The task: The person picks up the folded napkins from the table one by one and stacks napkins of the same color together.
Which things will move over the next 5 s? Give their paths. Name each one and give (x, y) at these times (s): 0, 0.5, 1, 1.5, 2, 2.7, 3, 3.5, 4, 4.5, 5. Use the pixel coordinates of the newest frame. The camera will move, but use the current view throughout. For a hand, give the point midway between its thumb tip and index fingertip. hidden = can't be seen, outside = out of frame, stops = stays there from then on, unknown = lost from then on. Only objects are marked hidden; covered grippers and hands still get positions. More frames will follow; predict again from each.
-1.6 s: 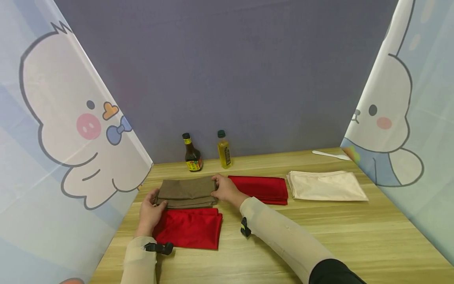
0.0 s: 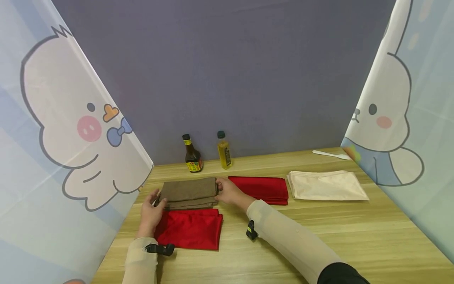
folded red satin napkin: (188, 229) (188, 229) (188, 229) (188, 229) (189, 230) (195, 231) (196, 232) (196, 233) (197, 233) (198, 225) (198, 220)
left hand: (157, 198) (155, 198) (156, 210) (159, 216) (159, 219) (167, 222) (170, 223) (173, 225) (173, 225) (173, 218) (170, 214)
right hand: (213, 192) (215, 197) (215, 212) (216, 216) (216, 220) (220, 223) (222, 224) (223, 228) (224, 226) (222, 216) (220, 208)

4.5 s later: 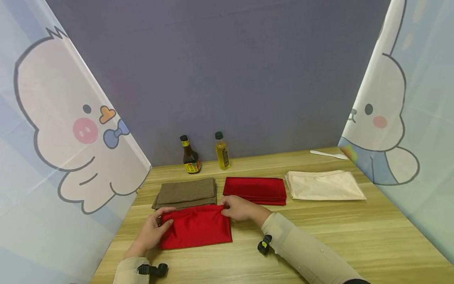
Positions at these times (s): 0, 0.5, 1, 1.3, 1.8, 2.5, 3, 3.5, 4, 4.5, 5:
folded red satin napkin: (196, 226) (196, 222) (197, 217) (198, 215) (203, 210) (210, 204) (216, 199) (224, 194) (231, 189) (237, 186) (243, 185)
left hand: (171, 219) (168, 216) (166, 214) (165, 213) (168, 209) (176, 202) (184, 194) (193, 187) (202, 181) (208, 178) (214, 177)
right hand: (220, 217) (218, 209) (216, 201) (218, 199) (224, 192) (228, 186) (236, 182) (245, 178) (253, 174) (259, 172) (264, 170)

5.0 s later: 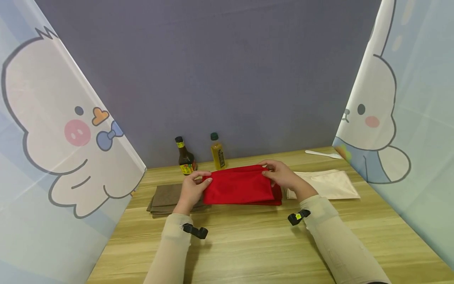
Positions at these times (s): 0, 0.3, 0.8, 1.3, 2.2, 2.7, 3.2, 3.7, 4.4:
folded red satin napkin: (238, 186) (241, 186) (246, 186) (248, 187) (250, 190) stops
left hand: (210, 178) (214, 178) (219, 178) (222, 182) (225, 184) (226, 184) (228, 186) (228, 186) (218, 183)
right hand: (260, 171) (264, 171) (267, 172) (268, 174) (272, 177) stops

